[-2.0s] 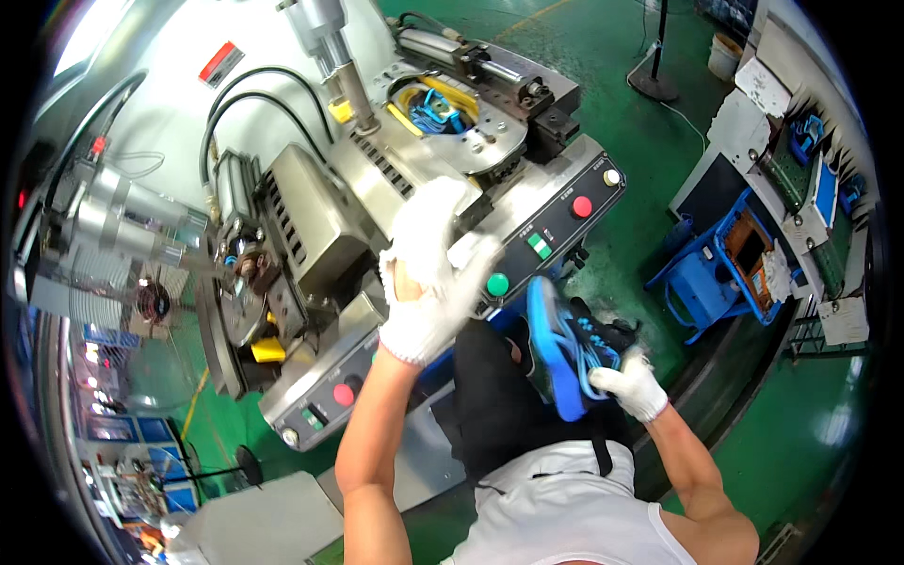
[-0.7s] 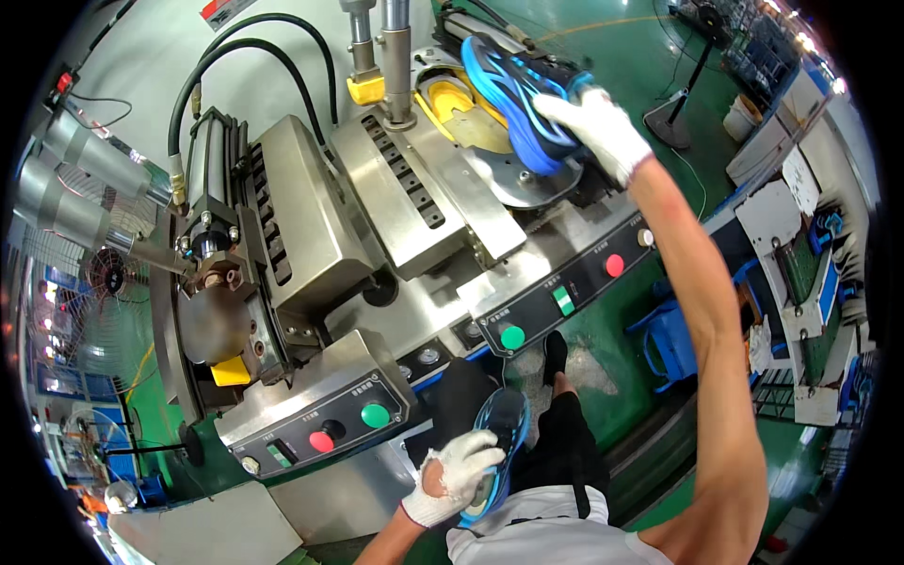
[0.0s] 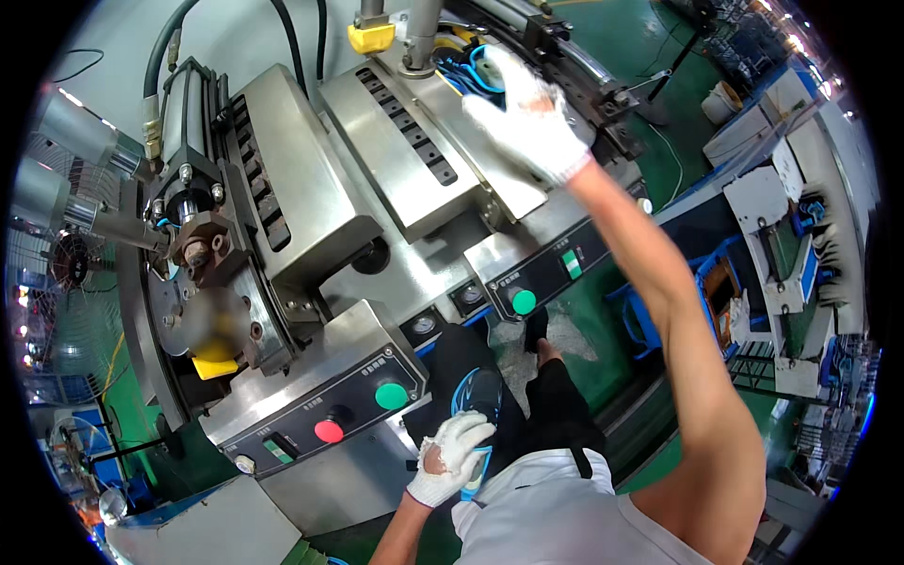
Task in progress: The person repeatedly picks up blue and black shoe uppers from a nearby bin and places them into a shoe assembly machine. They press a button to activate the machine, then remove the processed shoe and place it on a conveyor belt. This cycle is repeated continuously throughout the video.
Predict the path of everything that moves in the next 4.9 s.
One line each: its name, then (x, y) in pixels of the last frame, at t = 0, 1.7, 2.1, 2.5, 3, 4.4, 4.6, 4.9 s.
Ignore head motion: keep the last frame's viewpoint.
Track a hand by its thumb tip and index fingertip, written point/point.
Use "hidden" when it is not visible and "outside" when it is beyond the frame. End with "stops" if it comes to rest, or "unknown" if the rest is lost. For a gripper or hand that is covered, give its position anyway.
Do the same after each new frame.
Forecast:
blue and black sneaker: hidden outside outside outside (360, 564) (201, 512) (134, 390) (192, 273)
blue and black sneaker: hidden hidden hidden hidden (179, 287) (257, 500) (326, 514) (329, 505)
left hand: (480, 452)/(490, 430) (421, 493)/(404, 484) outside (375, 560)/outside (399, 535)/(363, 506) (279, 511)/(249, 505) (342, 514)/(318, 511) (359, 511)/(340, 511)
right hand: (465, 116)/(485, 76) (755, 251)/(765, 245) (634, 311)/(648, 283) (607, 316)/(612, 285) (416, 487)/(398, 505) (383, 371)/(375, 351) (179, 274)/(182, 259) (225, 209)/(233, 195)

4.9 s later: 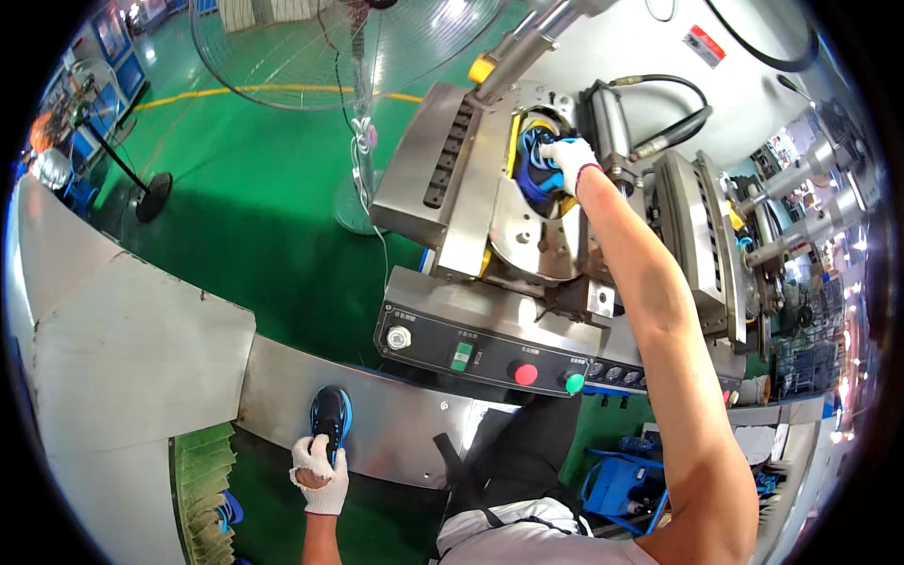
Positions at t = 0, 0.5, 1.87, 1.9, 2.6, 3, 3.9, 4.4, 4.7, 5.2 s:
blue and black sneaker: hidden hidden outside outside outside outside outside (733, 537) hidden hidden
blue and black sneaker: (331, 428) (333, 426) (741, 497) (745, 495) (750, 482) (763, 475) stops
left hand: (339, 454)/(323, 441) (343, 448)/(322, 431) (651, 513)/(683, 497) (642, 508)/(675, 492) (569, 485)/(584, 463) (555, 476)/(570, 453) (579, 473)/(594, 456) (592, 489)/(611, 469) (565, 471)/(576, 448) (394, 481)/(383, 469)
right hand: (536, 149)/(542, 148) (524, 154)/(547, 142) (723, 495)/(720, 494) (731, 492)/(726, 492) (747, 470)/(738, 491) (738, 475)/(733, 499) outside (736, 541)/(728, 555) (728, 546)/(716, 559) (639, 485)/(640, 480)

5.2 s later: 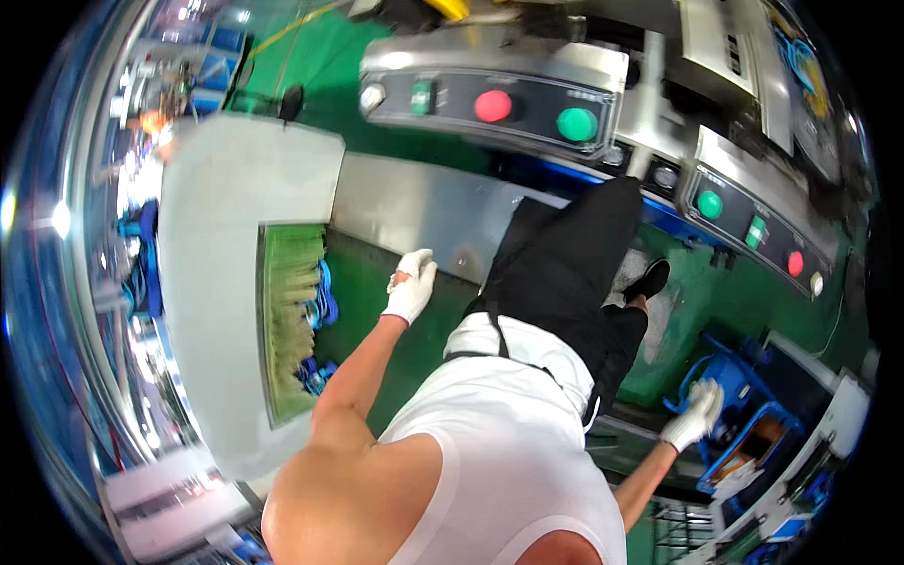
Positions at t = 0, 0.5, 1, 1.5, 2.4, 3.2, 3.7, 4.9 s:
blue and black sneaker: (799, 64) (799, 64) (799, 64) (799, 64) (799, 64) hidden (577, 255) (578, 250)
blue and black sneaker: (316, 376) (316, 376) (337, 387) (375, 307) (712, 381) (739, 352) hidden hidden
left hand: (433, 267)/(428, 256) (348, 352)/(338, 347) (321, 390)/(320, 397) (372, 318)/(363, 313) (805, 132)/(817, 92) unknown
right hand: (714, 392)/(720, 387) (671, 249)/(676, 233) (701, 272)/(708, 257) (545, 271)/(551, 244) (681, 409)/(699, 362) (703, 384)/(704, 369) unknown

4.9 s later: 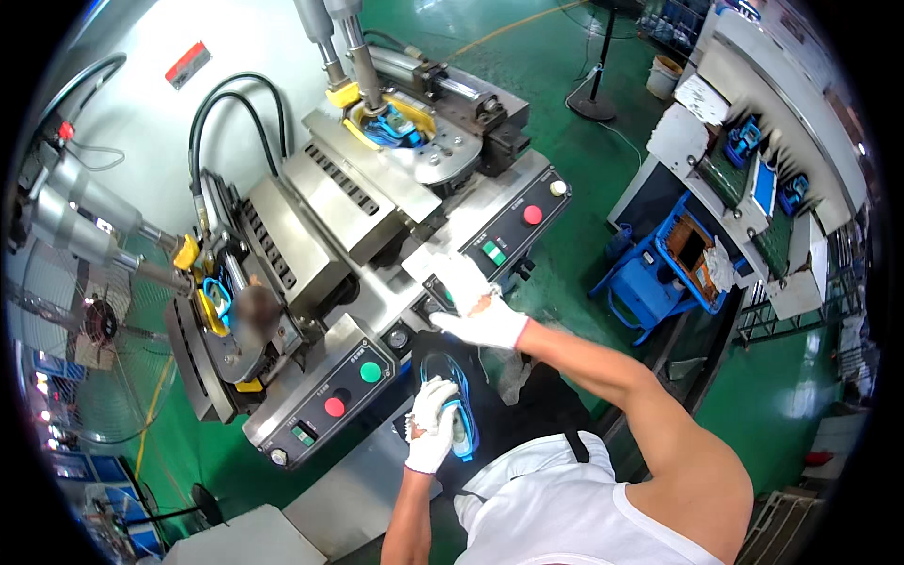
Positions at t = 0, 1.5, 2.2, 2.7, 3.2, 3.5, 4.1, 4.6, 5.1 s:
blue and black sneaker: (216, 302) (216, 302) (216, 302) (216, 302) (251, 305) (231, 306) (341, 521) (354, 510) (356, 511)
blue and black sneaker: outside outside (422, 564) (418, 432) (532, 358) (476, 351) (248, 311) (267, 273) (243, 297)
left hand: (453, 409)/(456, 391) (408, 519)/(400, 519) (423, 560)/outside (358, 458)/(321, 424) (257, 292)/(229, 296) (219, 300)/(195, 306) (363, 521)/(343, 526) (396, 512)/(374, 516) (397, 495)/(372, 506)
right hand: (442, 323)/(439, 271) (689, 285)/(697, 282) (501, 352)/(495, 330) (432, 415)/(406, 428) (543, 344)/(516, 352) (515, 373)/(492, 336) (251, 312)/(251, 305) (253, 285)/(262, 268) (274, 363)/(254, 329)

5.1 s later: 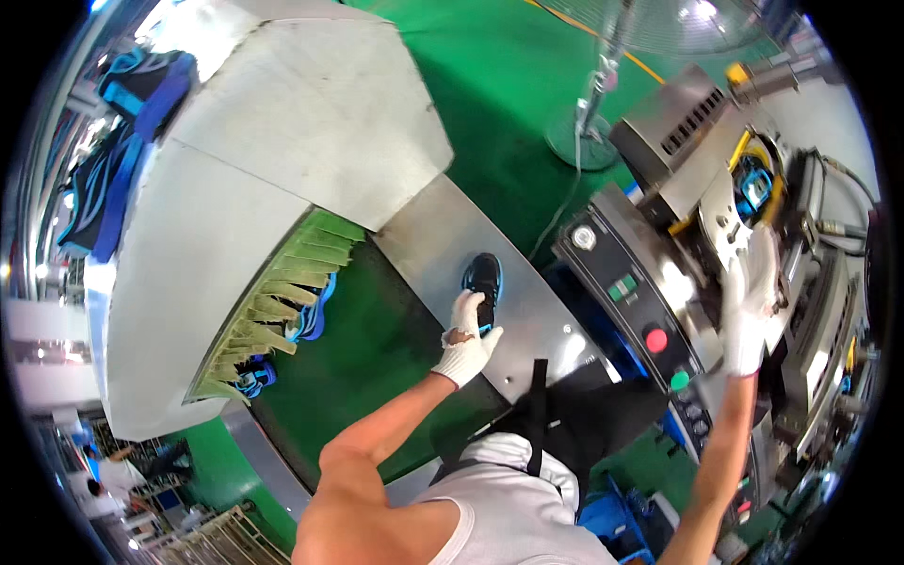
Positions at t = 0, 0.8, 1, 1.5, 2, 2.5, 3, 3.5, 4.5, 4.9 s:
blue and black sneaker: (480, 292) (647, 471) (664, 555) outside hidden hidden hidden hidden outside outside
blue and black sneaker: (842, 375) (842, 375) (842, 375) (842, 375) (842, 375) (842, 375) (842, 375) (842, 375) (842, 375) (807, 358)
blue and black sneaker: (254, 376) hidden hidden hidden hidden (264, 388) (257, 381) (345, 387) (673, 528) (636, 510)
left hand: (490, 330)/(475, 298) (647, 469)/(656, 467) (651, 558)/(677, 559) (608, 513)/(631, 517) (574, 425)/(581, 414) (286, 378)/(268, 375) (244, 375)/(240, 380) (332, 387)/(326, 381) (781, 461)/(805, 453) (820, 350)/(827, 336)
right hand: (731, 252)/(759, 225) (576, 482)/(639, 459) (626, 536)/(650, 544) outside outside (647, 468)/(664, 461) (665, 482)/(685, 475) (645, 469)/(669, 453) (641, 535)/(650, 521) (610, 533)/(606, 518)

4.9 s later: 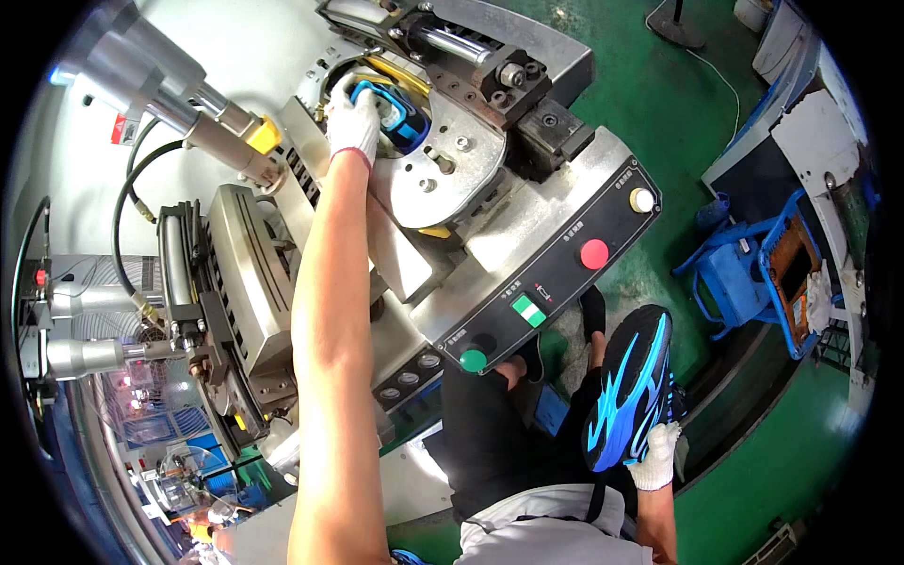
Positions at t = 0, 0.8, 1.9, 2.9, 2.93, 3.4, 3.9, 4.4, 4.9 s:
blue and black sneaker: (391, 113) (446, 478) (459, 462) (643, 454) (663, 450) hidden hidden hidden hidden
blue and black sneaker: (634, 388) (440, 105) (341, 110) (341, 110) (341, 110) (341, 110) (341, 110) hidden hidden
blue and black sneaker: outside outside outside outside outside outside outside outside (430, 545)
left hand: (374, 86)/(359, 73) (446, 491)/(456, 482) (483, 460)/(485, 451) (632, 537)/(649, 545) (646, 549)/(666, 558) (561, 491)/(576, 476) (533, 470)/(529, 449) (405, 530)/(398, 526) (430, 546)/(426, 553)
right hand: (653, 431)/(655, 401) (488, 121)/(528, 97) (453, 332)/(426, 288) (604, 458)/(649, 438) (620, 457)/(664, 439) unknown

